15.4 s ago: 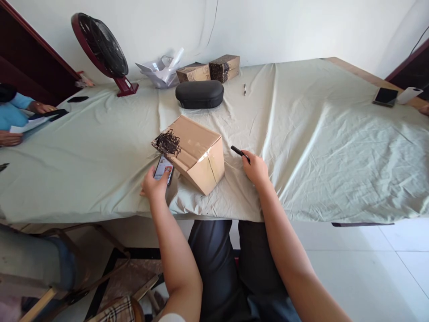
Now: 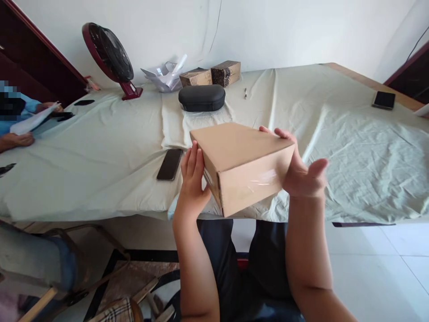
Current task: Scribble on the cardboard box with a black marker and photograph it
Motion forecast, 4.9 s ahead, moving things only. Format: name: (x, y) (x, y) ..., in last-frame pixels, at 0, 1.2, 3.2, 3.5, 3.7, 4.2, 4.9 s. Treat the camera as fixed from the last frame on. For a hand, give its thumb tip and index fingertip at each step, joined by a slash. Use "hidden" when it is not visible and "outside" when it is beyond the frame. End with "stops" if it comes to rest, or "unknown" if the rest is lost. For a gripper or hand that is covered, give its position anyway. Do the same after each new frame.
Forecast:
cardboard box with black scribbles: (243, 165) (227, 156) (224, 159) (208, 167) (204, 166) (204, 165) (220, 160)
black marker: hidden hidden hidden (250, 159) (250, 159) (247, 160) (252, 146)
left hand: (219, 181)/(199, 148) (223, 172)/(197, 145) (206, 176)/(190, 146) (204, 190)/(181, 158) (201, 184)/(177, 156) (199, 181)/(177, 155) (215, 187)/(209, 170)
right hand: (319, 162)/(268, 128) (253, 175)/(257, 128) unknown

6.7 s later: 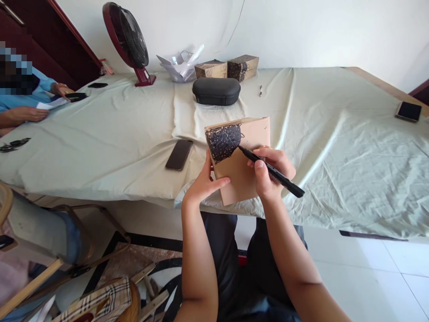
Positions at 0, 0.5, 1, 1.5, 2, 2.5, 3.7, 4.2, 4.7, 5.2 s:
cardboard box with black scribbles: (238, 157) (245, 146) (250, 154) (247, 151) (204, 142) (203, 142) (223, 145) (226, 141) stops
black marker: (270, 171) (285, 180) (351, 179) (364, 175) (295, 146) (258, 155) hidden (261, 156) stops
black smartphone: (178, 155) (178, 155) (178, 155) (178, 155) (178, 155) (178, 155) (178, 155) (179, 153) (157, 126) (215, 138)
left hand: (231, 177)/(214, 148) (234, 183)/(205, 141) (231, 189)/(209, 143) (230, 187)/(206, 141) (211, 172)/(177, 142) (209, 172)/(176, 143) (197, 157)/(197, 147) (189, 160)/(172, 155) (189, 147)/(147, 142) (219, 150)/(188, 144)
right hand: (256, 161)/(253, 156) (273, 173)/(271, 163) (297, 156)/(293, 169) (345, 142)/(314, 158) (300, 142)/(292, 130) (260, 159)/(255, 156) (238, 161)/(237, 138) (237, 158)/(245, 131) stops

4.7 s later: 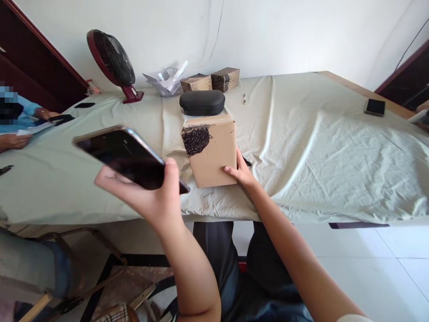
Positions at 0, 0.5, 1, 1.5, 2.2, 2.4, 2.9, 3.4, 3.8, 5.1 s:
cardboard box with black scribbles: (210, 149) (212, 150) (213, 149) (213, 149) (210, 149) (209, 150) (210, 150) (211, 147) (210, 148) (234, 141)
black smartphone: (131, 159) (190, 158) (194, 160) (188, 158) (164, 163) (165, 162) (174, 162) (185, 164) (188, 167) (188, 167)
left hand: (173, 163)/(132, 163) (205, 161)/(174, 159) (210, 161)/(181, 158) (204, 161)/(178, 155) (172, 161)/(157, 157) (173, 161)/(158, 157) (181, 163)/(170, 158) (191, 166)/(185, 159) (176, 146)/(175, 132) (213, 179)/(170, 129)
right hand: (224, 169)/(230, 141) (224, 169)/(230, 140) (223, 169)/(230, 140) (223, 169)/(229, 141) (223, 170)/(232, 139) (223, 170)/(232, 139) (223, 170)/(233, 139) (224, 169)/(234, 138) (225, 172)/(232, 139) (262, 164)/(258, 133)

